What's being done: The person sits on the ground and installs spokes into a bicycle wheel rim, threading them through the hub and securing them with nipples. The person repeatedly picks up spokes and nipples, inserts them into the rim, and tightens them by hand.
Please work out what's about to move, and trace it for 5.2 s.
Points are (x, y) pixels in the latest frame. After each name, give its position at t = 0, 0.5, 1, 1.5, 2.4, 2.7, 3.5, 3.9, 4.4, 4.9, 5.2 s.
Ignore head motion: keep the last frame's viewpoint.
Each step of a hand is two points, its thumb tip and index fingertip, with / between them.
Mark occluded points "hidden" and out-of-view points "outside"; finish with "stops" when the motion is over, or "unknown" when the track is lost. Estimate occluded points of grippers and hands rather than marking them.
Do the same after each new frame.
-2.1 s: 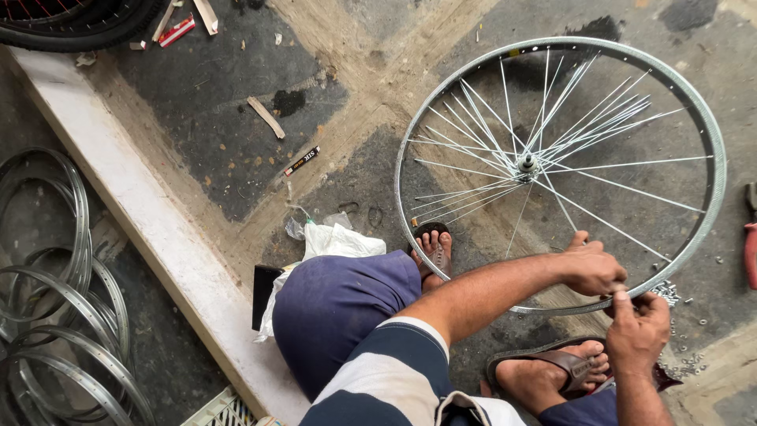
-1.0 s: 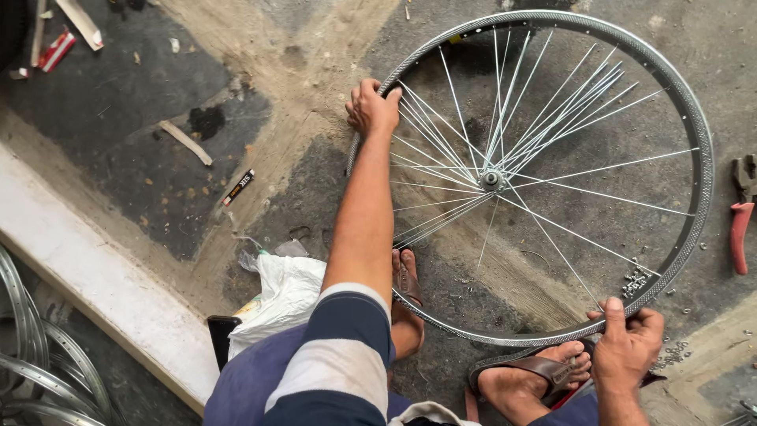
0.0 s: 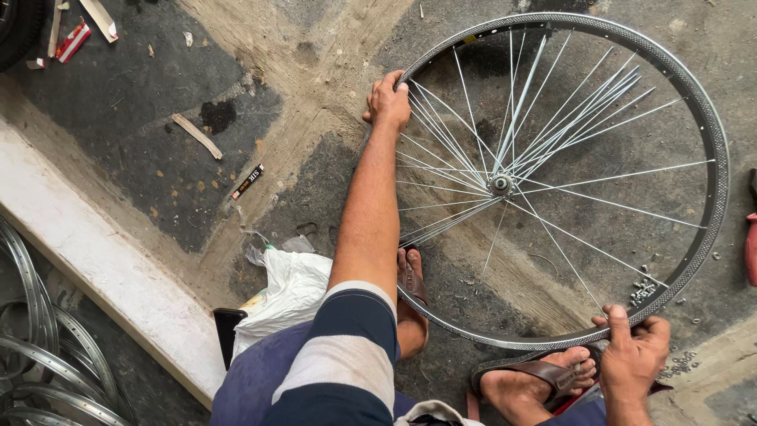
silver bicycle wheel with hub and spokes: (544, 180) (531, 187) (532, 184) (522, 191) (523, 191) (523, 191) (516, 187) (520, 188) (512, 178) (529, 132) (505, 156)
left hand: (404, 89)/(402, 76) (433, 55)/(440, 39) (441, 50)/(445, 37) (485, 35)/(499, 19) (558, 19)/(576, 21) (566, 27)/(591, 21) (665, 84)/(660, 92) (677, 87)/(673, 101) (677, 157)/(692, 157) (598, 250)/(597, 242) (555, 253)/(566, 245)
right hand: (619, 310)/(630, 317) (612, 309)/(623, 315) (607, 305)/(614, 312) (602, 306)/(607, 312) (600, 306)/(603, 310) (599, 305)/(602, 310) (596, 302)/(598, 307) (598, 306)/(600, 310) (586, 297)/(592, 302) (622, 255)/(615, 252) (589, 240)/(603, 241)

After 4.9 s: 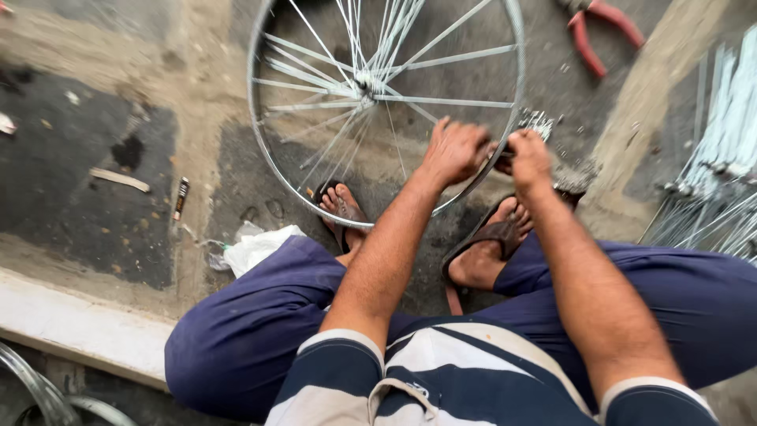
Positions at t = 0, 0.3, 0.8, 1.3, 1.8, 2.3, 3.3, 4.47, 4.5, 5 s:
silver bicycle wheel with hub and spokes: (386, 77) (382, 106) (381, 89) (382, 90) (388, 79) (382, 72) (402, 102) (377, 100) (376, 100) (378, 108)
left hand: (488, 148)/(485, 141) (467, 164)/(473, 152) (477, 139)/(470, 139) (438, 158)/(424, 150) (403, 151)/(344, 134) (418, 142)/(402, 134) (416, 170)/(416, 175) (369, 96)/(361, 95) (371, 97)/(362, 96) (355, 136)/(347, 137)
right hand: (515, 139)/(511, 138) (485, 140)/(499, 133) (485, 125)/(498, 119) (486, 148)/(504, 138) (489, 140)/(508, 131) (485, 139)/(508, 113) (466, 172)/(472, 149) (467, 205)/(456, 188) stops

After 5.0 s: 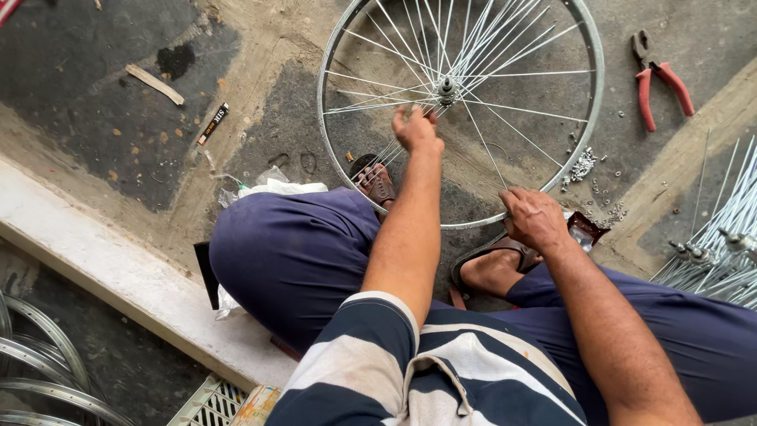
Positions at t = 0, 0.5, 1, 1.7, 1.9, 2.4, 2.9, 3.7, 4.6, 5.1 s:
silver bicycle wheel with hub and spokes: (459, 91) (469, 99) (465, 93) (453, 86) (453, 82) (460, 74) (449, 83) (449, 79) (436, 86) (433, 96)
left hand: (418, 110)/(407, 108) (476, 180)/(476, 188) (494, 190)/(486, 184) (507, 188)/(503, 188) (510, 186)/(506, 187) (499, 179)/(479, 146) (510, 176)/(514, 175) (513, 180)/(516, 176) (519, 171)/(515, 166) (518, 178)/(513, 183)
right hand: (514, 212)/(503, 194) (515, 219)/(508, 205) (507, 248)/(506, 232) (550, 193)/(550, 197) (551, 195)/(550, 189) (595, 203)/(600, 201) (537, 171)/(537, 169) (519, 180)/(519, 176) (544, 180)/(550, 176) (534, 188)/(541, 180)

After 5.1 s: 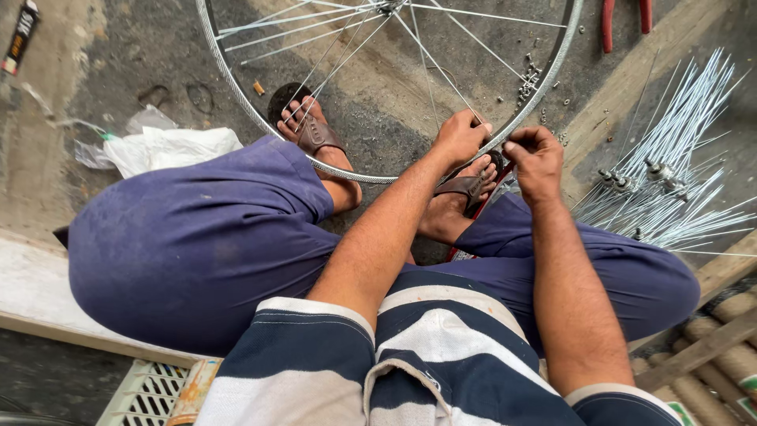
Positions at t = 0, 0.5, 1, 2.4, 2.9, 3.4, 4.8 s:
silver bicycle wheel with hub and spokes: (389, 9) (392, 17) (403, 2) outside outside outside outside
left hand: (489, 127)/(482, 130) (496, 127)/(488, 132) (497, 130)/(489, 136) (505, 131)/(495, 133) (497, 136)/(486, 137) (502, 131)/(489, 135) (496, 136)/(482, 140)
right hand: (507, 143)/(516, 134) (504, 144)/(521, 140) (505, 146)/(509, 135) (549, 138)/(554, 130) (545, 135)/(549, 134) (549, 136)/(549, 128) (568, 117)/(566, 111)

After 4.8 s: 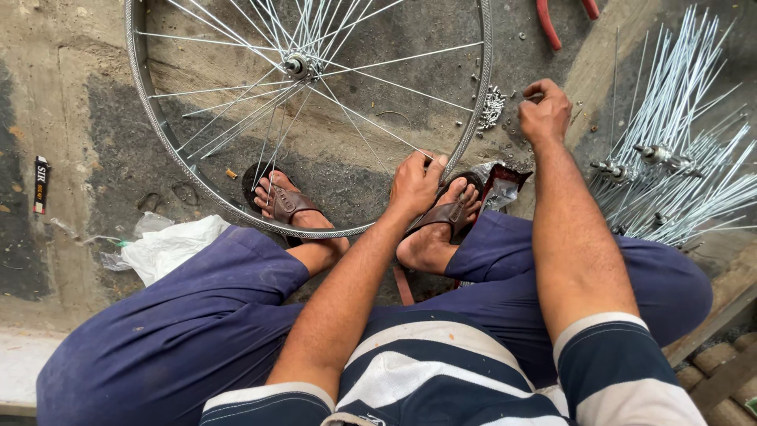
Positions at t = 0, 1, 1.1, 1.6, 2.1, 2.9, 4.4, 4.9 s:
silver bicycle wheel with hub and spokes: (307, 59) (314, 71) (314, 71) (330, 59) (326, 60) (319, 85) (323, 63) (317, 70)
small metal spoke nipple: hidden (529, 132) (537, 153) (539, 173) (502, 168) hidden hidden hidden
left hand: (442, 158)/(433, 163) (408, 146)/(374, 141) (410, 146)/(374, 136) (425, 173)/(421, 166) (457, 148)/(449, 134) (462, 141)/(455, 133) (460, 133)/(453, 117) (464, 163)/(462, 143)
right hand: (529, 102)/(525, 96) (540, 138)/(542, 120) (547, 159)/(549, 139) (546, 181)/(548, 168) (509, 174)/(513, 160) (472, 161)/(486, 149) (469, 156)/(468, 149) (472, 157)/(473, 145)

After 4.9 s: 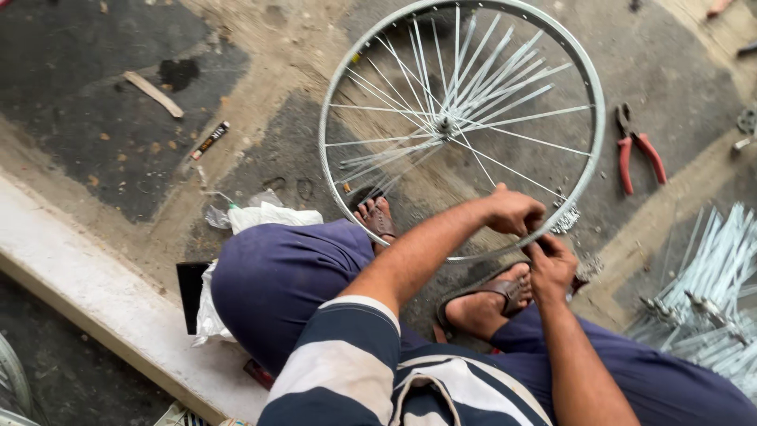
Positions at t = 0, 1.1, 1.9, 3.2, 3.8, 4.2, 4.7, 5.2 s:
silver bicycle wheel with hub and spokes: (461, 128) (473, 125) (480, 127) (468, 123) (464, 126) (461, 136) (454, 139) (454, 130)
left hand: (526, 244)/(529, 229) (544, 233)/(545, 222) (533, 237)/(523, 236) (363, 18)/(339, 18) (350, 22)/(347, 8) (356, 17)/outside outside outside
right hand: (531, 245)/(534, 238) (543, 242)/(548, 234) (527, 254)/(536, 237) (541, 244)/(545, 242) (530, 249)/(538, 248) (527, 255)/(535, 253) (518, 258)/(527, 257) (519, 255)/(526, 249)

